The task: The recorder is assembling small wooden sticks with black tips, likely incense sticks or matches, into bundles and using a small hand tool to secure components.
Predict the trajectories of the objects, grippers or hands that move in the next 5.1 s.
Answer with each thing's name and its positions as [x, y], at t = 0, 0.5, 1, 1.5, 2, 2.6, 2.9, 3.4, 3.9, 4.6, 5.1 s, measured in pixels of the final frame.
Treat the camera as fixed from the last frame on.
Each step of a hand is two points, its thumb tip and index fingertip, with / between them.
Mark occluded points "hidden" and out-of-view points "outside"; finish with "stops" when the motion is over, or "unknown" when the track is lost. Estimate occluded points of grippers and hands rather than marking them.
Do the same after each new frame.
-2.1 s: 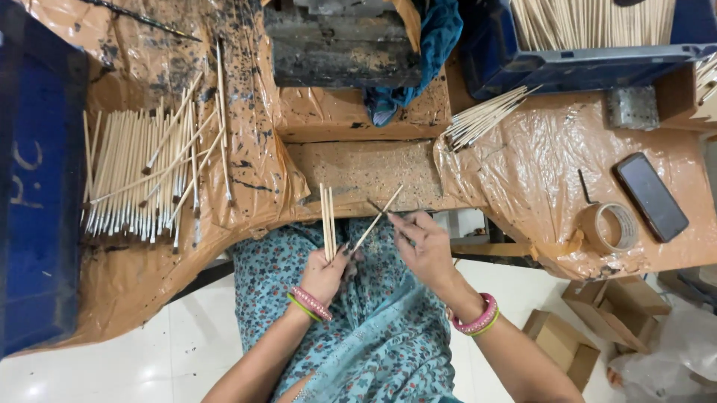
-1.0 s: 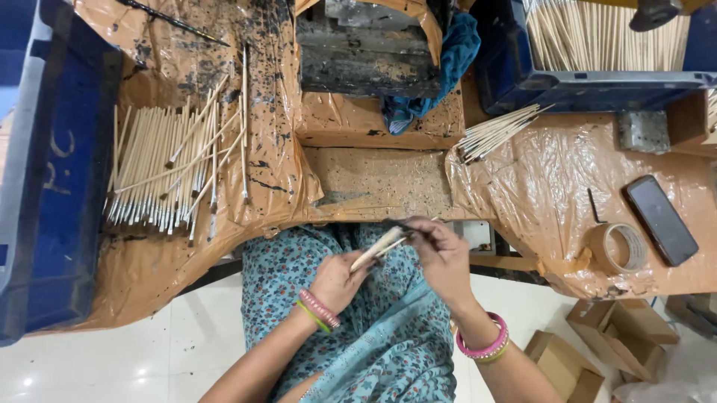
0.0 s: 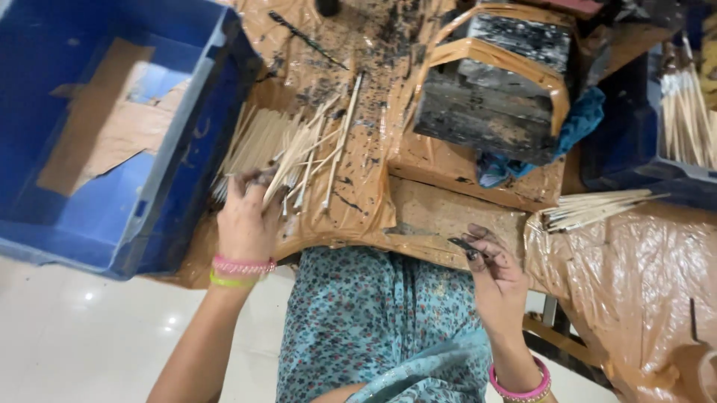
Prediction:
small dark metal scraper blade: [463, 245] [434, 266] [463, 261] [429, 278] [459, 266] [446, 254] [442, 273] [453, 269] [442, 280] [443, 279] [423, 278]
handful of thin wooden brushes: [291, 162] [410, 258] [387, 264] [408, 290] [400, 272] [390, 255] [388, 251] [421, 290] [420, 293] [428, 308] [395, 264]
thin wooden brush: [359, 208] [311, 163] stops
left hand: [285, 204]/[282, 194] [407, 293]/[421, 290] [394, 287]/[395, 286] [398, 292]/[396, 290] [399, 284]/[398, 285] [401, 284]/[403, 289] [399, 285]/[402, 290] [406, 292]/[406, 289] [403, 292]/[406, 285] [399, 292]/[405, 285] [392, 282]/[391, 285]
right hand: [469, 255]/[469, 243] [447, 277]/[443, 269] [455, 274]/[456, 262] [446, 286]/[448, 288] [449, 288]/[452, 285] [450, 288]/[444, 273] [440, 295]/[435, 278] [454, 285]/[454, 279] [446, 292]/[445, 286] [453, 284]/[453, 279] [439, 284]/[439, 278]

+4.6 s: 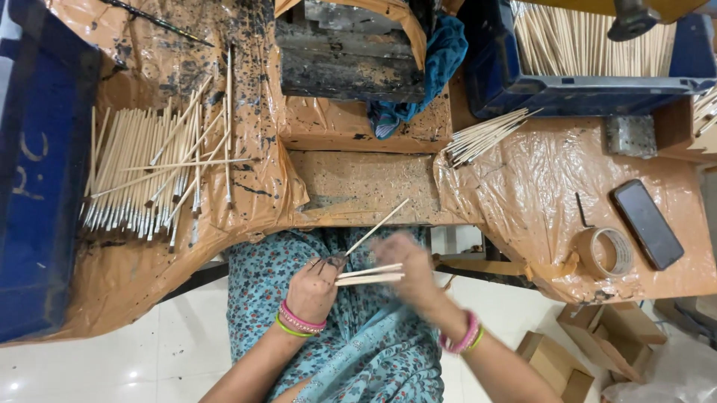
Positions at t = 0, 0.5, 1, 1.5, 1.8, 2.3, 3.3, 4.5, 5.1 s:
small dark metal scraper blade: [374, 243] [354, 249] [367, 221] [361, 215] [400, 199] [422, 188] [379, 204] [381, 243] [374, 248]
handful of thin wooden brushes: [367, 275] [326, 242] [220, 207] [304, 219] [307, 230] [276, 239] [325, 232] [362, 266] [353, 260]
thin wooden brush: [375, 228] [366, 225] [263, 179] [220, 236] [233, 244] [225, 187] [152, 95] stops
thin wooden brush: hidden hidden hidden [331, 220] [366, 236] [386, 228] [370, 232] [382, 231] [389, 223]
left hand: [336, 269]/[340, 261] [327, 262]/[329, 265] [225, 234]/[224, 234] [309, 255]/[315, 246] [294, 267]/[295, 262] [219, 231]/[222, 226] [337, 262]/[347, 267] [348, 267]/[348, 259] [346, 264]/[344, 262]
right hand: [385, 246]/[383, 240] [372, 250]/[370, 244] [377, 247]/[372, 226] [372, 248]/[366, 233] [403, 217]/[402, 207] [424, 205]/[423, 193] [394, 224]/[389, 209] [387, 253]/[385, 248] [390, 244]/[385, 234]

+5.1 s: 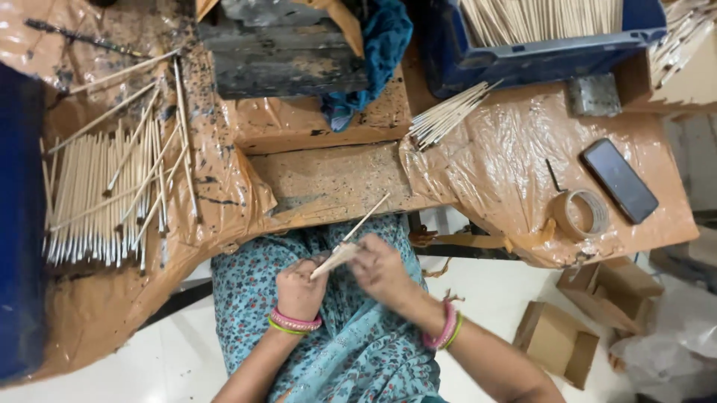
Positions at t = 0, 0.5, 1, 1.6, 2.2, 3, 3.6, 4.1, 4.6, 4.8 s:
small dark metal scraper blade: [352, 246] [375, 214] [365, 241] [353, 245] [347, 229] [390, 190] [375, 194] [379, 199] [372, 201] [359, 239]
handful of thin wooden brushes: [334, 261] [312, 252] [340, 263] [323, 245] [266, 225] [254, 275] [183, 211] [314, 244] [329, 249] [321, 244]
thin wooden brush: [365, 219] [362, 228] [370, 223] [332, 200] [187, 232] [185, 235] hidden hidden hidden hidden
thin wooden brush: hidden hidden hidden hidden hidden [377, 224] [362, 222] [353, 228] [364, 226] [364, 227]
left hand: [327, 266]/[325, 264] [329, 266]/[329, 260] [334, 266]/[333, 263] [299, 250]/[298, 248] [279, 258]/[279, 238] [212, 280]/[216, 278] [202, 234]/[199, 207] [333, 266]/[332, 264] [337, 265]/[331, 267] [340, 268]/[338, 268]
right hand: [367, 240]/[361, 231] [379, 241]/[376, 232] [373, 251]/[365, 236] [359, 254]/[350, 237] [361, 249]/[357, 234] [397, 208]/[393, 194] [381, 209]/[378, 196] [390, 212]/[387, 200] [382, 230]/[377, 216] [373, 248]/[362, 234]

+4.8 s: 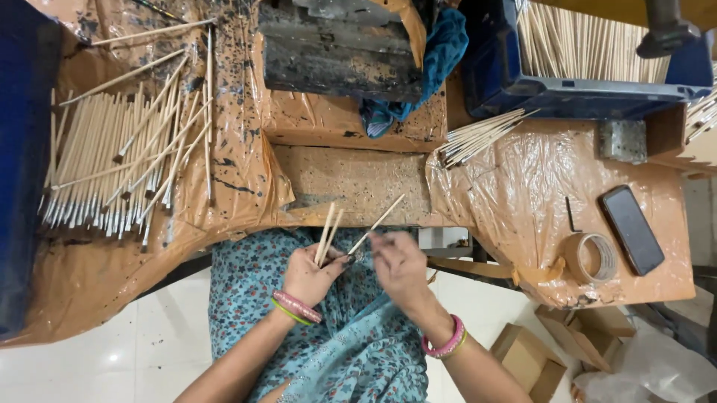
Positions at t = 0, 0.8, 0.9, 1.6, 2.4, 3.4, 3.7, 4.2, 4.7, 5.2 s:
small dark metal scraper blade: [371, 236] [381, 207] [368, 237] [369, 239] [372, 245] [381, 219] [365, 223] [392, 201] [376, 214] [378, 222]
handful of thin wooden brushes: [328, 234] [345, 235] [348, 240] [347, 234] [346, 230] [279, 204] [349, 235] [325, 223] stops
thin wooden brush: [375, 225] [380, 220] [380, 221] [390, 220] [382, 219] [206, 159] [117, 129] stops
left hand: [343, 261]/[341, 262] [350, 256]/[346, 258] [349, 255]/[345, 258] [352, 254]/[347, 256] [353, 254]/[350, 252] [287, 237]/[300, 222] [348, 264]/[365, 256] [322, 259]/[325, 252] [332, 257]/[340, 263] [341, 255]/[350, 261]
right hand: [383, 248]/[375, 232] [389, 238]/[384, 224] [378, 255]/[371, 239] [380, 249]/[374, 239] [384, 251]/[378, 246] [388, 241]/[386, 226] [378, 239]/[373, 227] [397, 221]/[396, 208] [380, 235]/[370, 220] [384, 233]/[373, 216]

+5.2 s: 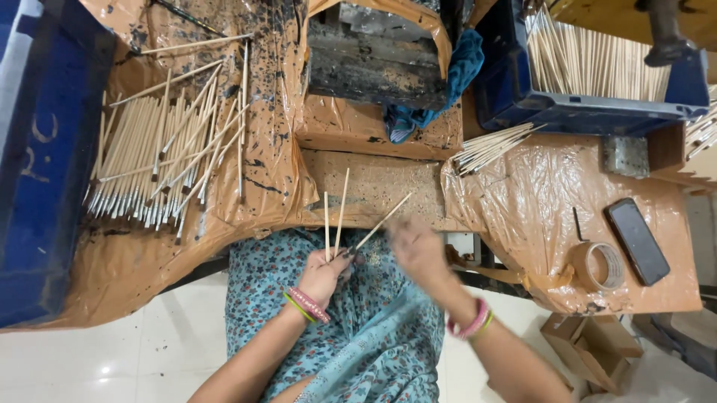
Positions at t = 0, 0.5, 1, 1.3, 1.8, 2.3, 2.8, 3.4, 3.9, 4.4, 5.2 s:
small dark metal scraper blade: [389, 224] [381, 230] [381, 214] [399, 207] [371, 244] [363, 223] [382, 207] [380, 201] [375, 203] [359, 244] [387, 227]
handful of thin wooden brushes: [334, 222] [354, 227] [371, 227] [363, 225] [339, 219] [264, 195] [277, 200] [317, 228] [342, 254] [344, 254] [374, 273]
thin wooden brush: [382, 222] [385, 218] [390, 217] [387, 219] [389, 218] [293, 170] [233, 152] stops
thin wooden brush: hidden hidden hidden hidden hidden hidden [337, 198] [361, 223] [370, 226] [371, 220] [376, 225]
left hand: [350, 255]/[359, 262] [350, 256]/[353, 263] [352, 257]/[356, 255] [351, 254]/[354, 257] [349, 256]/[354, 263] [267, 222]/[276, 219] [274, 228]/[283, 218] [335, 255]/[346, 259] [342, 265]/[343, 267] [342, 262]/[339, 271] [345, 270]/[346, 265]
right hand: [395, 235]/[385, 218] [391, 243]/[384, 238] [395, 240]/[394, 242] [401, 234]/[396, 230] [390, 252]/[383, 238] [376, 245]/[369, 227] [390, 229]/[390, 214] [395, 218]/[390, 202] [386, 233]/[376, 221] [376, 248]/[369, 238] [386, 244]/[382, 239]

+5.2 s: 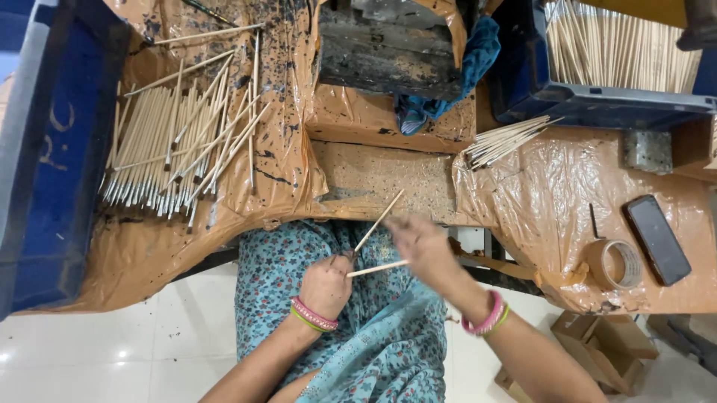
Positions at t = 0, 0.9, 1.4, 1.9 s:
handful of thin wooden brushes: [376, 269] [335, 240] hidden hidden
thin wooden brush: [379, 221] [378, 226] [368, 228] [359, 230]
right hand: [388, 239]/[384, 235] [403, 237]/[395, 229] unknown

